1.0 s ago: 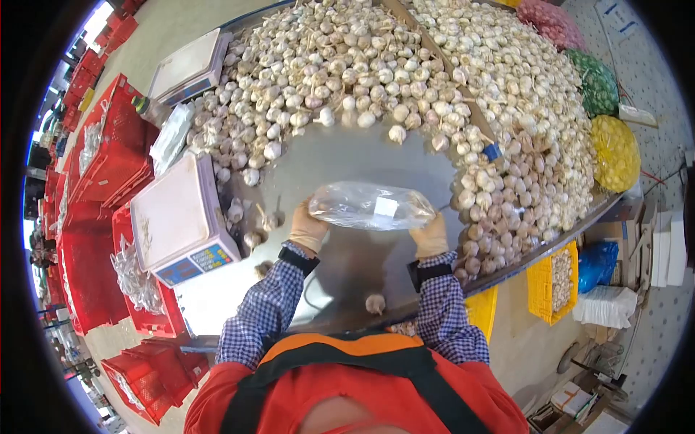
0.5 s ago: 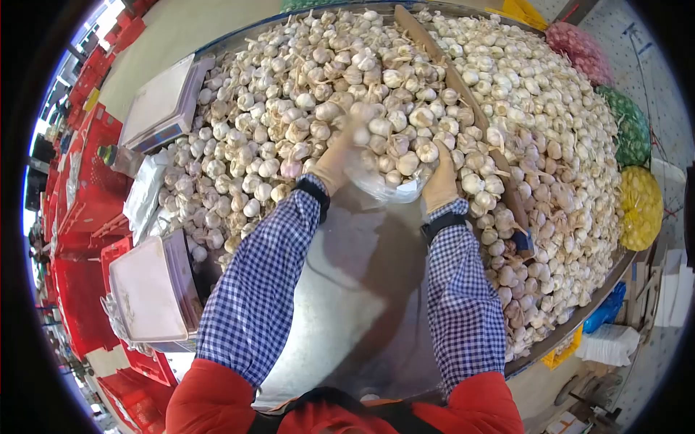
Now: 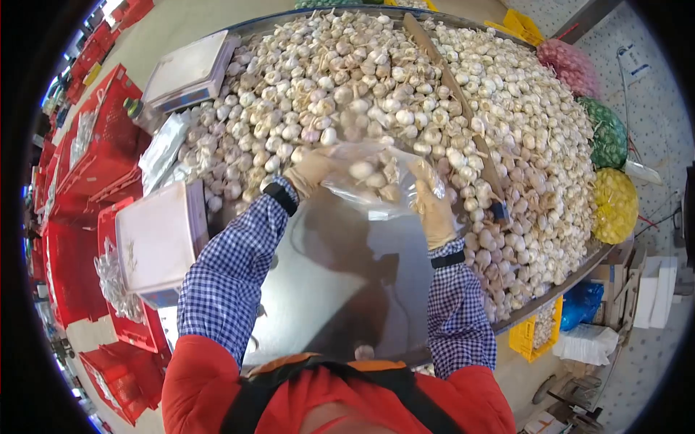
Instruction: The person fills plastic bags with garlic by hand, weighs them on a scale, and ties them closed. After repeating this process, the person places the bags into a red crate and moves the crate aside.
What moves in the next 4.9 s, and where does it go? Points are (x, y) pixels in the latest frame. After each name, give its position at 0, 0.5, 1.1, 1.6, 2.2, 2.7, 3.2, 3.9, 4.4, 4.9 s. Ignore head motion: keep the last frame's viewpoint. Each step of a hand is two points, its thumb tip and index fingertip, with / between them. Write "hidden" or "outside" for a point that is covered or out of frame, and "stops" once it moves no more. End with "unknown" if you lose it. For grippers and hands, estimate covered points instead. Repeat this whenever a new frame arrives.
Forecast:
clear plastic bag for garlic: (369, 180) (226, 206) (193, 210) (199, 201) (196, 204) (199, 288) (248, 318) (234, 323) (238, 315) (255, 297)
garlic bulb with long stem: hidden (228, 301) (254, 267) (259, 262) (264, 278) stops
left hand: (353, 168)/(363, 151) (129, 261)/(131, 248) (111, 288)/(112, 273) (120, 265)/(107, 246) (93, 274)/(99, 271) (97, 354)/(98, 339) (167, 388)/(159, 366) (161, 388)/(157, 361) (166, 350)/(168, 347) (189, 310)/(194, 307)
right hand: (417, 183)/(414, 167) (230, 234)/(225, 222) (248, 266)/(244, 245) (256, 270)/(252, 251) (182, 230)/(176, 226) (140, 334)/(127, 322) (179, 362)/(195, 351) (169, 372)/(151, 352) (186, 357)/(186, 360) (228, 366)/(227, 363)

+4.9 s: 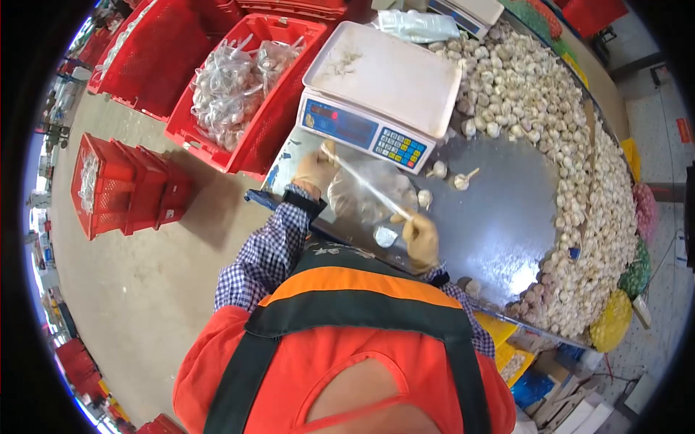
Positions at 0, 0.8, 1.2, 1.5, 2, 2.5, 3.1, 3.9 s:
clear plastic bag for garlic: (369, 192) (372, 185) (358, 191) (280, 67) (258, 86) (258, 86) (258, 80) (253, 79)
left hand: (328, 156)/(331, 157) (325, 134)/(333, 110) (325, 151)/(331, 144) (230, 48)/(230, 41) (233, 187)/(233, 186) (180, 155)/(192, 160) (187, 137)/(192, 144) (169, 102)/(164, 111)
right hand: (396, 229)/(391, 227) (378, 221)/(373, 222) (282, 144)/(281, 133) (338, 144)/(336, 130) (293, 195)/(295, 188) (205, 158)/(209, 154) (269, 41)/(276, 40) (289, 35)/(300, 38)

